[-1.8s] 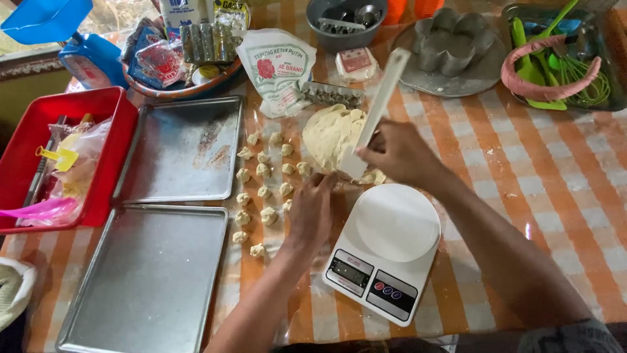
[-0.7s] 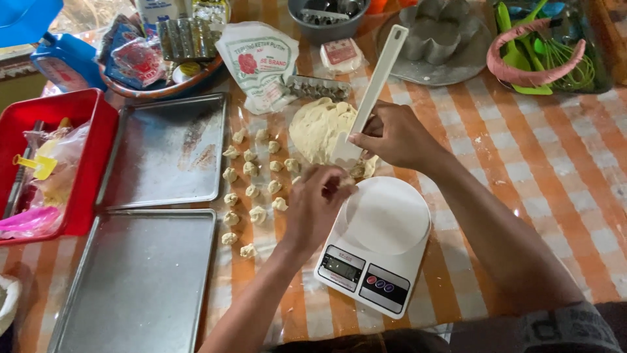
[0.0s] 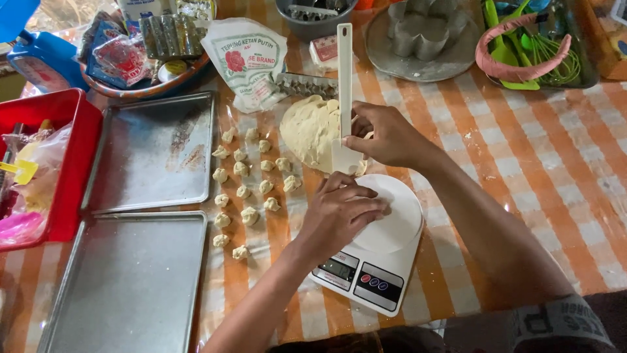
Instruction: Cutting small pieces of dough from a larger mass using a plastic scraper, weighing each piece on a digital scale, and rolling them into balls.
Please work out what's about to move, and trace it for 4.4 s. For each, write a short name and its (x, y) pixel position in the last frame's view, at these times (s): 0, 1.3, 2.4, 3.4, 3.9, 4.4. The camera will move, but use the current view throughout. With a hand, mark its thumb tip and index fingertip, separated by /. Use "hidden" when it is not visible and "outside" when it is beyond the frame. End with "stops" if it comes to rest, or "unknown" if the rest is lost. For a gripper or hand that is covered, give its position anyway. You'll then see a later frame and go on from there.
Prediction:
white plastic scraper: (345, 100) (342, 110) (341, 111) (342, 111) (325, 106) (321, 102)
small dough piece: (384, 207) (266, 128) stops
left hand: (383, 210)/(386, 204) (320, 193)/(328, 173) (266, 128)/(273, 121) (304, 150)/(301, 154) (316, 166)/(310, 140) (311, 157)/(313, 153)
right hand: (346, 140)/(343, 126) (345, 150)/(347, 129) (345, 152)/(349, 130) (340, 139)/(347, 123) (329, 127)/(332, 129) (319, 133)/(324, 134)

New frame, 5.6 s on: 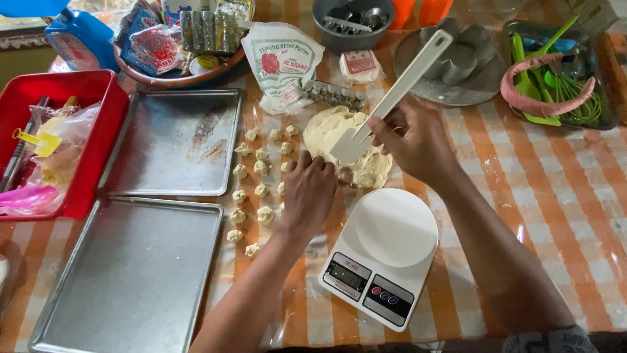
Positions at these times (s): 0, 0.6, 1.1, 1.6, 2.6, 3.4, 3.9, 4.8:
white plastic scraper: (390, 98) (384, 112) (372, 123) (354, 127) (382, 149) stops
small dough piece: hidden hidden hidden hidden hidden (341, 158) (364, 180) (394, 221)
left hand: (333, 175)/(328, 177) (329, 180)/(326, 189) (319, 188)/(322, 190) (334, 189)/(330, 192) (339, 175)/(330, 167) (340, 175)/(337, 164) (330, 179)/(330, 178) (337, 196)/(338, 188)
right hand: (372, 120)/(382, 118) (364, 132)/(372, 141) (357, 139)/(366, 146) (343, 153)/(354, 153) (387, 152)/(390, 144) (345, 167)/(339, 150) (367, 189)/(360, 182) (395, 215)/(391, 207)

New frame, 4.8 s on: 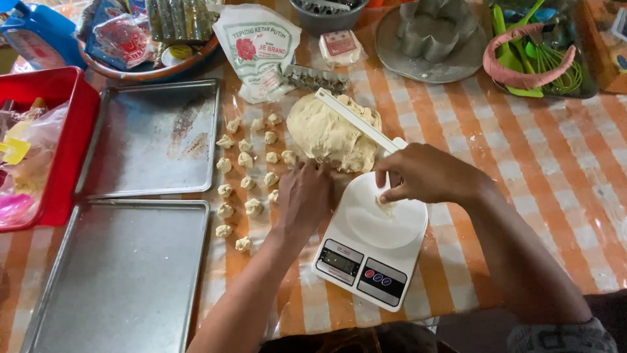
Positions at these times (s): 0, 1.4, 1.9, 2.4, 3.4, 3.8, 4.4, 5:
small dough piece: (384, 204) (383, 203) (383, 203) (383, 203) (383, 203) (383, 203) (383, 203) (346, 164)
left hand: (325, 183)/(325, 175) (324, 184)/(320, 192) (329, 182)/(321, 188) (325, 181)/(322, 190) (322, 184)/(319, 194) (318, 186)/(319, 193) (329, 175)/(324, 186) (324, 177)/(317, 164)
right hand: (383, 198)/(379, 190) (378, 140)/(389, 145) (379, 140)/(390, 144) (379, 141)/(390, 145) (379, 140)/(390, 144) (379, 144)/(389, 146) (385, 197)/(379, 179) (343, 170)/(346, 157)

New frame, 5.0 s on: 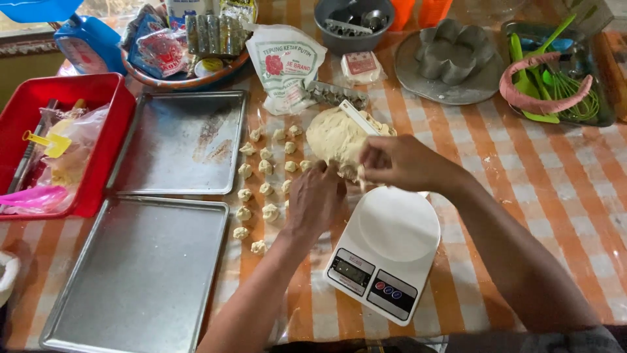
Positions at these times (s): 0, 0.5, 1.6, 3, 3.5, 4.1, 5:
white plastic scraper: (366, 126) (366, 126) (389, 144) (435, 75) (415, 89) (376, 120) (371, 136)
small dough piece: (362, 176) (345, 158) (274, 121) (264, 120) stops
left hand: (340, 188)/(334, 175) (341, 171)/(339, 160) (264, 118)/(274, 119) (340, 173)/(330, 178) (342, 170)/(341, 175) (339, 188)/(336, 192) (327, 200)/(329, 199)
right hand: (360, 181)/(363, 170) (353, 147)/(355, 139) (381, 163)/(390, 145) (398, 107)/(418, 111) (382, 116)/(392, 117) (354, 140)/(358, 140) (355, 152)/(358, 157)

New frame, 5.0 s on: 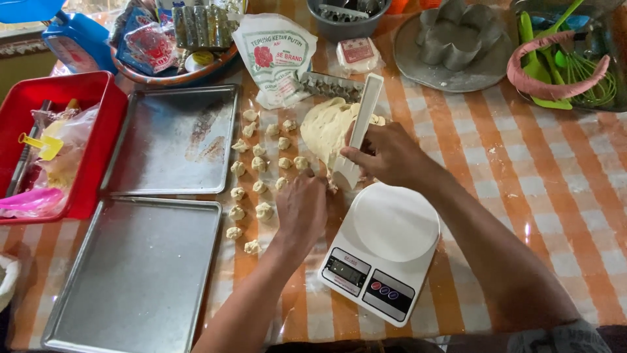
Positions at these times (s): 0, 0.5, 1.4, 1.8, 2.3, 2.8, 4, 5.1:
white plastic scraper: (359, 131) (405, 79) (377, 137) (377, 137) (377, 137) (377, 137) (377, 137) (361, 121)
small dough piece: hidden hidden (339, 158) (352, 162) (390, 210) (389, 208) (389, 208) (341, 189)
left hand: (320, 197)/(322, 196) (339, 175)/(329, 178) (332, 166)/(325, 149) (339, 163)/(333, 176) (331, 177)/(326, 180) (338, 185)/(333, 185) (338, 178)/(338, 180) (337, 197)/(335, 185)
right hand: (345, 148)/(348, 153) (383, 120)/(402, 131) (358, 156)/(356, 139) (351, 168)/(357, 166) (401, 209)/(387, 204) (391, 170)/(390, 164) (391, 161)/(395, 162) (363, 138)/(366, 123)

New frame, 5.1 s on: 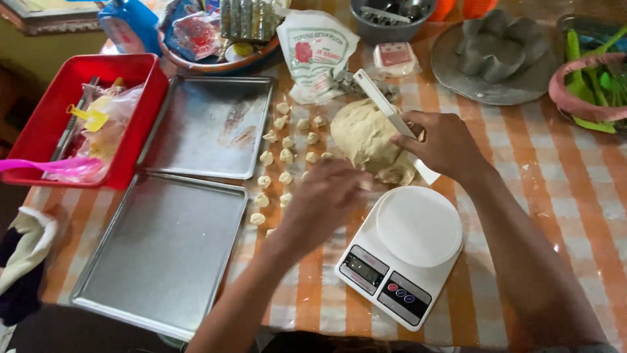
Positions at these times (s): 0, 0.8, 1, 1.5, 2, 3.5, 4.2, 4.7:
white plastic scraper: (396, 123) (397, 124) (402, 118) (449, 79) (450, 81) (413, 120) (419, 120) (414, 125)
small dough piece: (370, 186) (301, 215) (287, 221) (254, 235) stops
left hand: (366, 193)/(365, 182) (254, 245)/(252, 230) (255, 231)/(250, 227) (376, 179)/(362, 168) (369, 167)/(367, 170) (346, 190)/(349, 193) (355, 183)/(358, 182) (350, 188)/(353, 194)
right hand: (395, 140)/(399, 125) (392, 143)/(396, 126) (396, 138)/(404, 127) (419, 101)/(429, 112) (414, 102)/(417, 114) (388, 135)/(390, 140) (388, 139)/(384, 136) (387, 145)/(387, 145)

